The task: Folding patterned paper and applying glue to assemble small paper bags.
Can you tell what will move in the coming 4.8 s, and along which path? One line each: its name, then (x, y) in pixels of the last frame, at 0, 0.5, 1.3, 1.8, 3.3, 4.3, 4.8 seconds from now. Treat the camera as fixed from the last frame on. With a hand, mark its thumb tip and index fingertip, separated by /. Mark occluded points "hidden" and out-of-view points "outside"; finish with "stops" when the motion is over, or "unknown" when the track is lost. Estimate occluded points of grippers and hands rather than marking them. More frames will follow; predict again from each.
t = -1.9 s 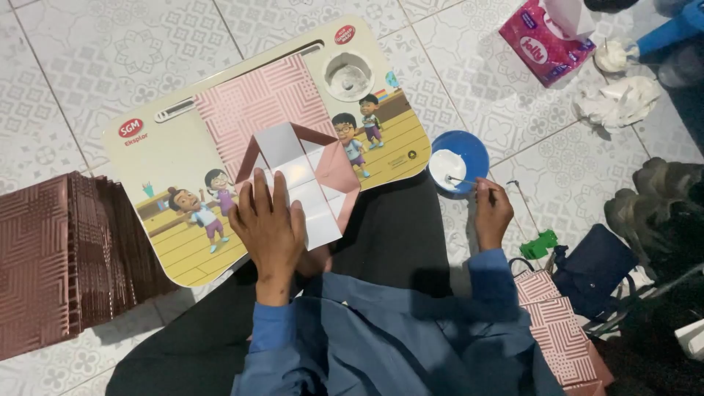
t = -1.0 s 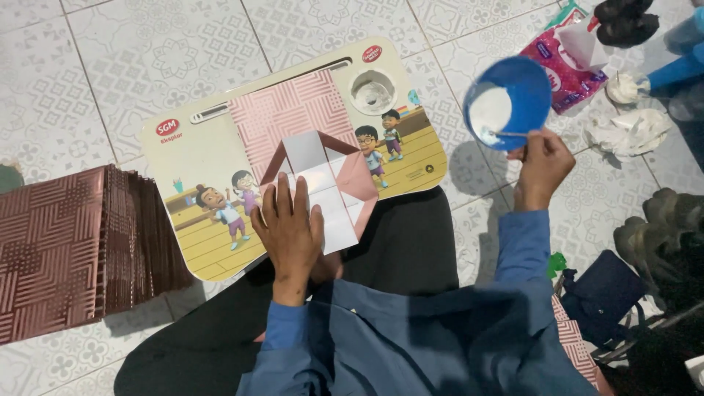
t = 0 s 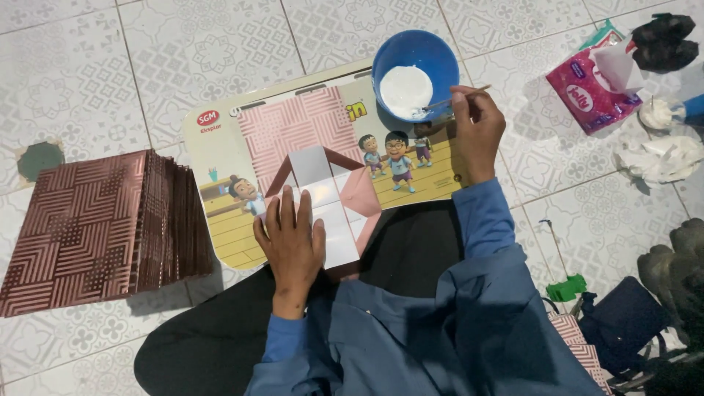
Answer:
thin glue brush: (452, 99) (444, 103) (441, 104) (424, 105) (373, 147) (378, 157) (355, 152)
left hand: (319, 220)/(309, 193) (318, 219)/(307, 193) (314, 212)/(303, 186) (314, 213)/(304, 186) (344, 203)/(324, 171) stops
right hand: (458, 95)/(452, 93) (451, 102)/(447, 98) (457, 102)/(457, 99) (431, 103)/(427, 102) (381, 147)/(381, 140) (387, 159)/(387, 155) (359, 150)/(359, 146)

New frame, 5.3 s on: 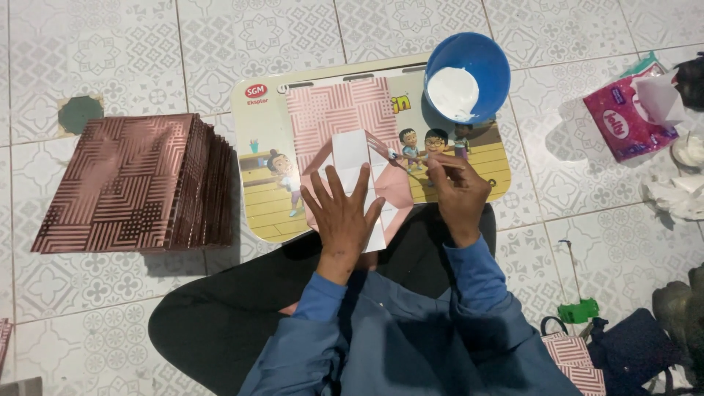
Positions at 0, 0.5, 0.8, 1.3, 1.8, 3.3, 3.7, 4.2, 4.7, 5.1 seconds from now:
thin glue brush: (424, 156) (418, 158) (442, 161) (369, 153) (338, 162) (345, 156) (397, 152) (362, 199) (348, 209) (357, 219)
left hand: (381, 199)/(365, 167) (382, 198)/(364, 167) (380, 200)/(359, 167) (350, 203)/(340, 177) (350, 201)/(341, 178) (350, 202)/(342, 178) (334, 212)/(324, 185) (330, 223)/(318, 187) (338, 232)/(317, 187) (340, 233)/(315, 187)
right hand: (430, 160)/(430, 157) (422, 156)/(420, 154) (444, 162)/(443, 158) (379, 151)/(377, 147) (345, 160)/(343, 158) (354, 152)/(353, 151) (413, 146)/(409, 143) (373, 199)/(369, 194) (353, 210)/(346, 209) (363, 220)/(357, 219)

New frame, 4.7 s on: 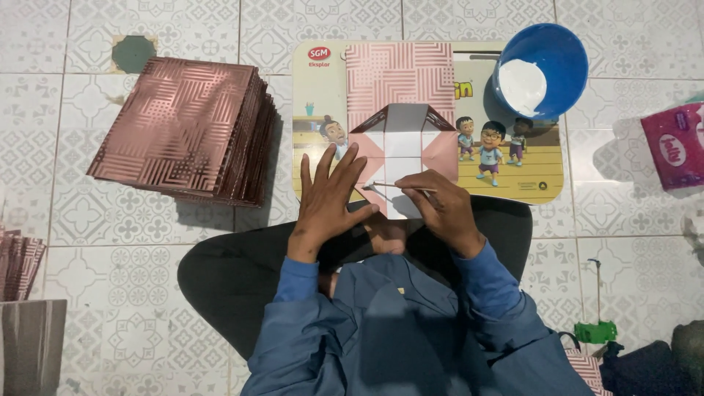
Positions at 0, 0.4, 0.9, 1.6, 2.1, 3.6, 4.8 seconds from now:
thin glue brush: (400, 186) (407, 198) (394, 189) (394, 197) (411, 208) (437, 206) (447, 206)
right hand: (405, 188)/(398, 186) (413, 200)/(407, 198) (400, 191)/(393, 191) (405, 200)/(392, 201) (424, 215)/(412, 211) (458, 208)/(448, 205) (470, 208)/(463, 205)

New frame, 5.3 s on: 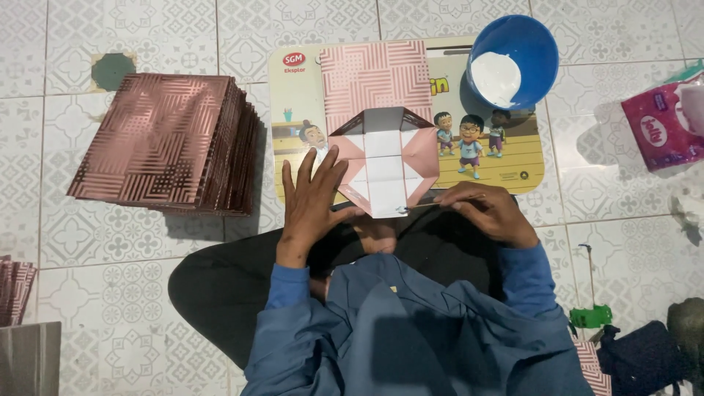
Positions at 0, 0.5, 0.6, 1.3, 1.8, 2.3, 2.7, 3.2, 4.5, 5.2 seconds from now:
thin glue brush: (431, 205) (415, 207) (417, 206) (414, 206) (445, 198) (455, 203) (460, 189) (439, 214) (471, 188) (529, 111)
right hand: (456, 205)/(445, 203) (439, 207)/(429, 205) (437, 206)/(428, 204) (429, 205)/(421, 202) (459, 200)/(451, 195) (463, 206)/(458, 200) (472, 191)/(465, 189) (451, 219)/(440, 215) (476, 195)/(478, 181) (535, 109)/(566, 97)

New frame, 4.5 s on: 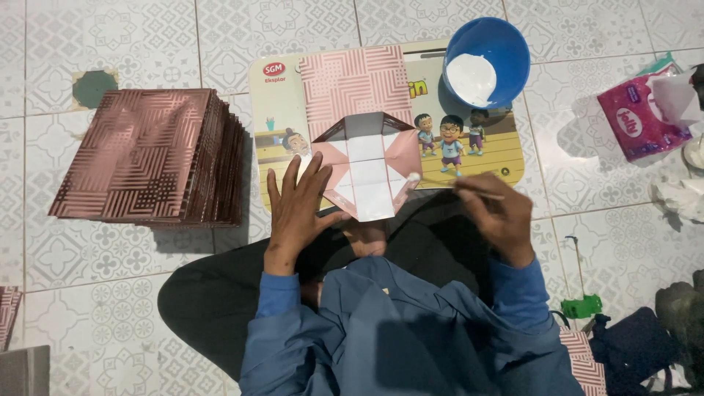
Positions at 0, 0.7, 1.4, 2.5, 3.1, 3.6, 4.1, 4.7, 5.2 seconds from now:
thin glue brush: (455, 186) (508, 108) stops
small white tissue scrap: hidden hidden hidden hidden (515, 280) (552, 217) (421, 130) (387, 141) (440, 126)
left hand: (350, 218)/(329, 170) (344, 213)/(323, 163) (331, 174)/(327, 129) (333, 172)/(329, 127) (341, 181)/(343, 147) (326, 159)/(335, 130) (338, 150)/(341, 129) (358, 123)/(364, 120) (359, 120)/(364, 119)
right hand: (458, 193)/(459, 179) (511, 106)/(540, 93) (407, 137)/(392, 110) (473, 156)/(478, 136) (513, 278)/(522, 258) (549, 222)/(563, 212) (423, 132)/(421, 125) (390, 146)/(388, 142) (425, 122)/(433, 118)

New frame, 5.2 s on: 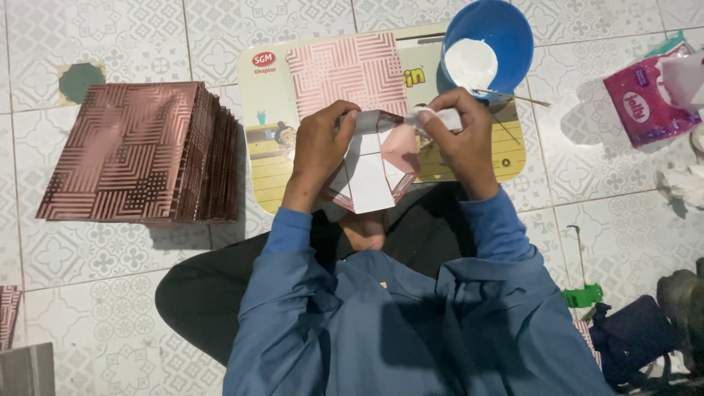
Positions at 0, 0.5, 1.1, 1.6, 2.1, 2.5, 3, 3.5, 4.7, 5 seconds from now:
small white tissue scrap: (437, 119) (415, 128) hidden hidden hidden hidden hidden hidden hidden hidden
left hand: (352, 114)/(358, 112) (340, 149)/(342, 154) (337, 159)/(335, 163) (339, 176)/(336, 172) (342, 185)/(338, 173) (338, 213)/(339, 157) (345, 186)/(337, 141) (345, 177)/(345, 153) (376, 179)/(361, 152) (386, 182)/(369, 150)
right hand: (421, 115)/(430, 110) (407, 141)/(386, 142) (402, 150)/(388, 152) (398, 155)/(388, 159) (399, 158)/(389, 162) (433, 194)/(417, 186) (401, 190)/(389, 174) (394, 181)/(387, 167) (386, 159)/(380, 150) (410, 139)/(394, 134)

